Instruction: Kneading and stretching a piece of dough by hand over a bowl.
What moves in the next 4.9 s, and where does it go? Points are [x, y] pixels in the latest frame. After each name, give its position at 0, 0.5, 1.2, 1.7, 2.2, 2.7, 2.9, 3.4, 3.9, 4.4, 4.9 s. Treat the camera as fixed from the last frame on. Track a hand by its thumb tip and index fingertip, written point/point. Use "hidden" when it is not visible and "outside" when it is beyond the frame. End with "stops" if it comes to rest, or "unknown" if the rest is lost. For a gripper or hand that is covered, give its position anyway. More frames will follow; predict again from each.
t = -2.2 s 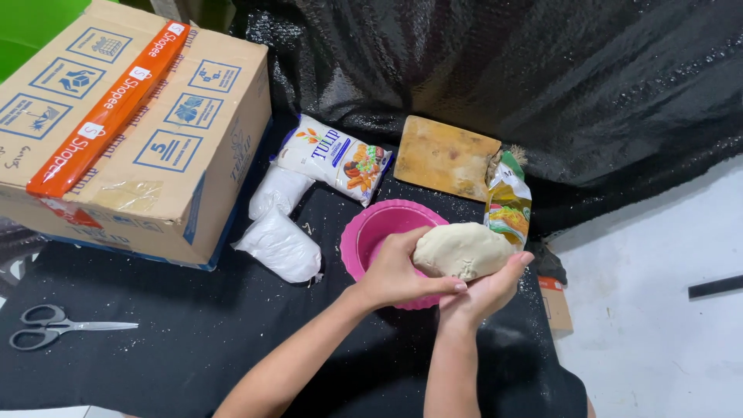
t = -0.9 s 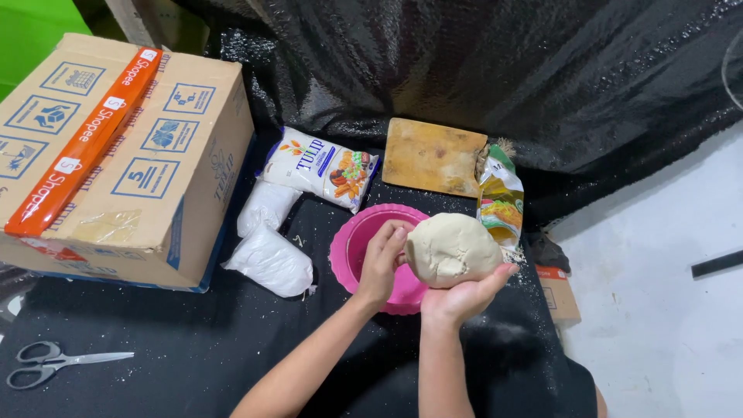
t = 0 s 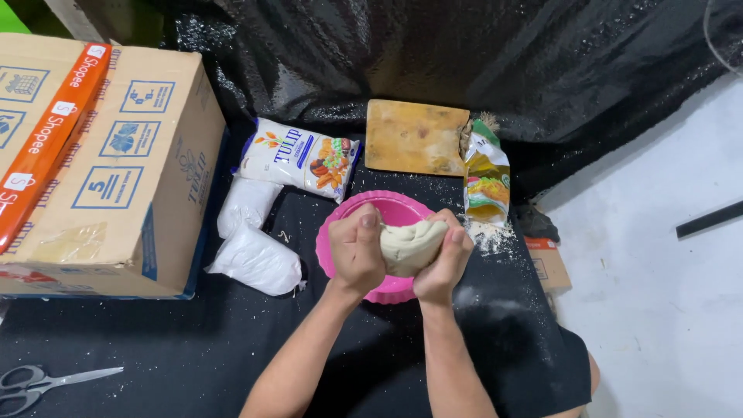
off-white lump of dough: [409, 247] [388, 232] [398, 221] [413, 217] [414, 218] [406, 219] [403, 226] [412, 244] [391, 216] [428, 218] [437, 227]
left hand: [368, 213]/[379, 245] [352, 188]/[372, 222] [370, 206]/[393, 165] [438, 245]/[420, 182] [433, 244]/[417, 175] [413, 233]/[403, 199] [393, 220]/[396, 206] [373, 221]/[390, 239] [323, 177]/[356, 203] [360, 182]/[385, 185] [379, 184]/[400, 183]
right hand: [466, 229]/[422, 241] [425, 208]/[387, 168] [433, 200]/[382, 201] [461, 190]/[422, 199] [469, 186]/[431, 198] [448, 206]/[417, 202] [440, 214]/[411, 217] [451, 241]/[416, 239] [440, 250]/[448, 159] [420, 233]/[430, 197] [424, 241]/[439, 218]

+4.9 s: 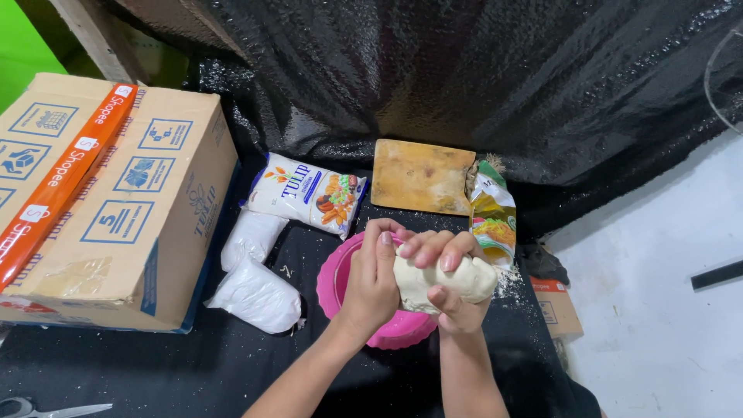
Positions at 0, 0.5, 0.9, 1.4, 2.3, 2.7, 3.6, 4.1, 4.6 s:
off-white lump of dough: [441, 281] [463, 272] [469, 273] [461, 278] [477, 302] [474, 309] [467, 284] [455, 292] [457, 292]
left hand: [384, 233]/[405, 232] [416, 253]/[425, 234] [438, 276]/[412, 219] [430, 298]/[432, 252] [429, 317]/[434, 220] [456, 357]/[456, 319] [438, 318]/[439, 275] [444, 319]/[433, 291] [430, 303]/[440, 266]
right hand: [427, 298]/[443, 273] [474, 251]/[480, 262] [442, 252]/[465, 258] [446, 269]/[459, 272] [471, 300]/[464, 304] [453, 329]/[451, 322] [467, 264]/[477, 281] [430, 294]/[439, 265] [442, 283]/[452, 293]

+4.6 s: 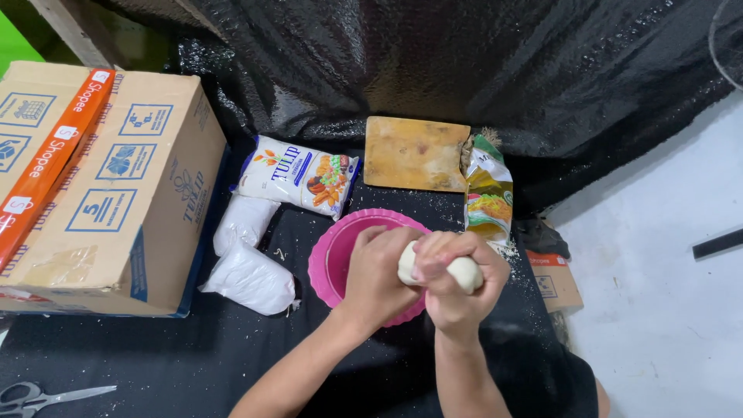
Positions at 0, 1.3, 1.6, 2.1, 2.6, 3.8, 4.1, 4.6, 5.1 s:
off-white lump of dough: [442, 268] [466, 265] [461, 258] [472, 268] [450, 273] [360, 233] [358, 233] [368, 236] [372, 268]
left hand: [420, 280]/[428, 243] [436, 299]/[428, 267] [433, 288]/[421, 268] [437, 316]/[443, 260] [413, 291]/[417, 272] [354, 247]/[321, 187] [354, 242]/[308, 189] [392, 242]/[369, 193] [414, 280]/[383, 221]
right hand: [421, 259]/[434, 269] [548, 248]/[499, 275] [537, 233]/[492, 260] [549, 256]/[498, 277] [494, 282]/[458, 289] [366, 326]/[379, 215] [340, 303]/[380, 195] [358, 267]/[389, 202] [355, 258]/[370, 230]

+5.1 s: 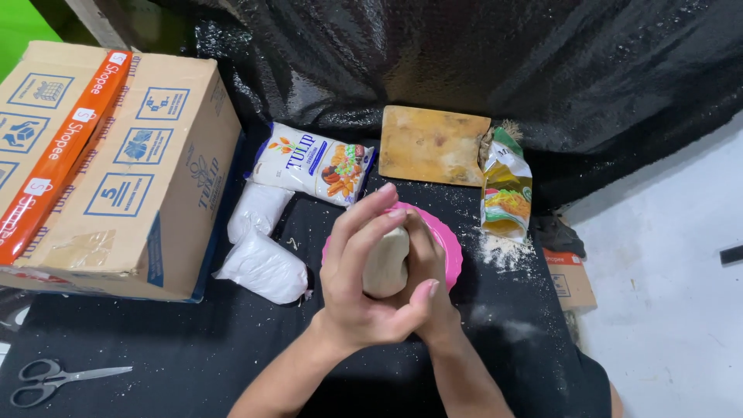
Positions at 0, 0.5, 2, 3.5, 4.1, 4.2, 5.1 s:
off-white lump of dough: [385, 262] [370, 284] [393, 303] [422, 267] [418, 264] [418, 264] [380, 278]
left hand: [430, 276]/[401, 215] [409, 260]/[388, 276] [390, 246]/[375, 259] [392, 285]/[419, 231] [432, 279]/[421, 230] [429, 275]/[421, 238] [296, 295]/[360, 266]
right hand: [367, 250]/[384, 222] [376, 249]/[389, 268] [427, 304]/[411, 301] [458, 260]/[440, 240] [453, 268]/[421, 256] [447, 265]/[419, 259] [452, 269]/[390, 238]

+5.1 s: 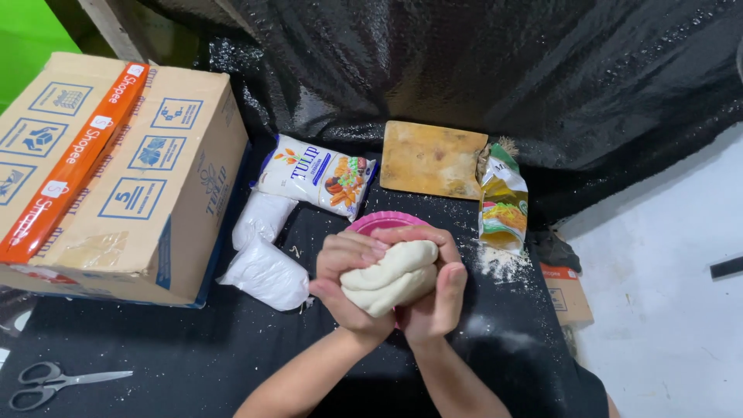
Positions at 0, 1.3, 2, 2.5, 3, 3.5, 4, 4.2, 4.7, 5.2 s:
off-white lump of dough: [390, 278] [411, 295] [416, 322] [436, 317] [453, 258] [451, 256] [444, 264] [438, 271] [425, 296] [416, 313]
left hand: [311, 291]/[370, 267] [361, 266]/[395, 284] [355, 315]/[377, 228] [379, 330]/[396, 260] [452, 294]/[445, 235] [462, 281]/[445, 214] [437, 315]/[423, 248] [411, 301]/[411, 243] [384, 281]/[406, 291] [399, 276]/[393, 296]
right hand: [458, 269]/[399, 241] [444, 284]/[425, 296] [444, 376]/[365, 307] [473, 332]/[432, 311] [538, 241]/[495, 224] [523, 232]/[469, 205] [487, 274]/[487, 227] [483, 277]/[467, 254] [474, 298]/[446, 290] [459, 301]/[441, 310]

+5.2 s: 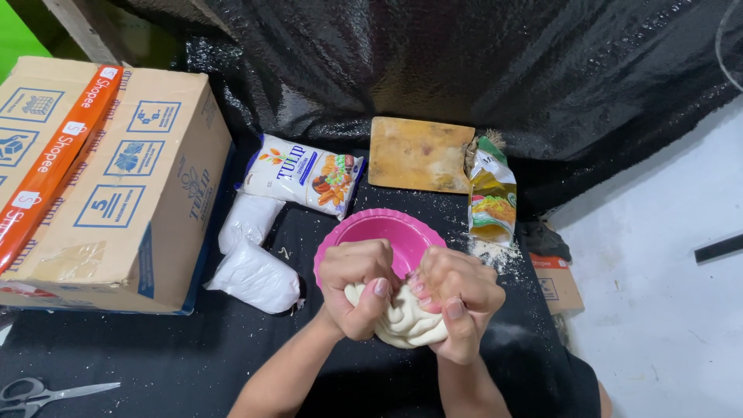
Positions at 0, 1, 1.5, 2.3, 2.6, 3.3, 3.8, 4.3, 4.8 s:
off-white lump of dough: [404, 316] [389, 327] [391, 318] [413, 310] [453, 288] [409, 320] [399, 313] [421, 264] [406, 268]
left hand: [385, 278]/[381, 298] [332, 311]/[325, 216] [328, 290]/[316, 224] [359, 295]/[400, 262] [422, 327]/[448, 253] [360, 336]/[413, 286] [354, 319]/[389, 293] [439, 299]/[426, 239] [373, 258]/[379, 270]
right hand: [446, 303]/[430, 311] [412, 355]/[351, 297] [399, 344]/[364, 302] [456, 290]/[430, 295] [517, 269]/[478, 274] [453, 309]/[431, 309] [432, 287]/[421, 299] [456, 233]/[449, 226] [448, 251]/[451, 208]

